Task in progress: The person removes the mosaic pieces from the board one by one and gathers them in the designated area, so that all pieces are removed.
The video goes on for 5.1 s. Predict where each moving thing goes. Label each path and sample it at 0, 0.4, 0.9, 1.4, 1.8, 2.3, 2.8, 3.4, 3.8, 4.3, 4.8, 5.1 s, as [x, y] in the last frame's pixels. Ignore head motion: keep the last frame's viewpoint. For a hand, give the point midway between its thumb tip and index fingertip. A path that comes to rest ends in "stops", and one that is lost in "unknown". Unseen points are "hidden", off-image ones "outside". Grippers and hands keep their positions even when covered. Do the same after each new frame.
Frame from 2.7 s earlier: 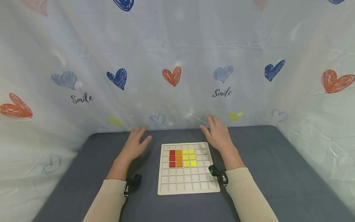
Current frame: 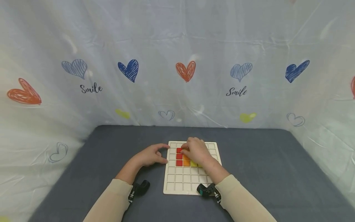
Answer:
red square mosaic tile: [179, 150] [179, 150] [186, 145] [200, 144] [214, 144] [225, 147] [225, 150] stops
right hand: [180, 150] [180, 151] [187, 146] [201, 145] [215, 145] [227, 148] [227, 152] [226, 150] [218, 144] [200, 144] [190, 147] [186, 149]

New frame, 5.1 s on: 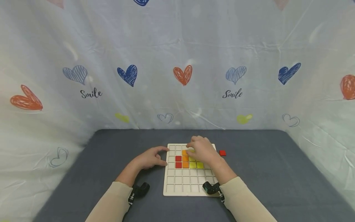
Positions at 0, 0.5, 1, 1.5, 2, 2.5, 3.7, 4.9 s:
orange square mosaic tile: [185, 152] [185, 152] [185, 153] [185, 151] [194, 144] [205, 140] [232, 149] hidden
right hand: [185, 151] [185, 153] [185, 153] [186, 152] [195, 145] [206, 142] [235, 150] [218, 144]

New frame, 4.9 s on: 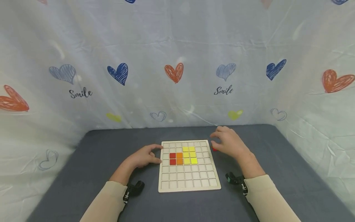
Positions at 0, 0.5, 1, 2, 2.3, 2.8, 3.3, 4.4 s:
yellow square mosaic tile: [185, 149] [185, 149] [185, 149] [185, 149] [186, 147] [197, 138] [214, 134] [232, 144]
right hand: [210, 140] [192, 143] [185, 149] [185, 150] [186, 148] [198, 140] [216, 135] [234, 144]

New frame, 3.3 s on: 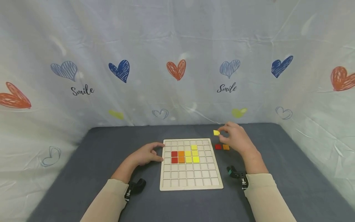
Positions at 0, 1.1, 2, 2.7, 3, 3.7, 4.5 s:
yellow square mosaic tile: [216, 133] [235, 143] [234, 146] stops
right hand: [218, 134] [237, 143] [235, 143] [211, 137] [199, 142] [195, 148] [194, 147]

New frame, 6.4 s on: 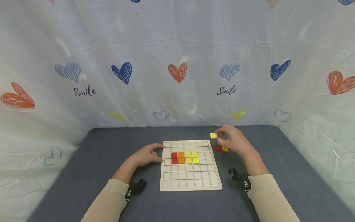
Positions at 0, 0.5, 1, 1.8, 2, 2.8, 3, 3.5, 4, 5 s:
yellow square mosaic tile: [214, 136] [226, 134] [234, 136] [241, 146] stops
right hand: [215, 137] [228, 135] [236, 138] [242, 147] [241, 148] [240, 143] [236, 139] [220, 134] [202, 139] [175, 153]

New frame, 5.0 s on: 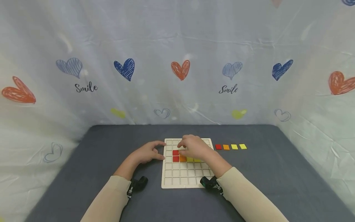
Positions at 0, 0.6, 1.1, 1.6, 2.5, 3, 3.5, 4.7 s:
red square mosaic tile: [175, 153] [175, 153] [176, 152] [181, 149] [212, 147] [219, 152] stops
right hand: [177, 151] [175, 154] [176, 154] [183, 151] [214, 149] [222, 154] [221, 152] [184, 153]

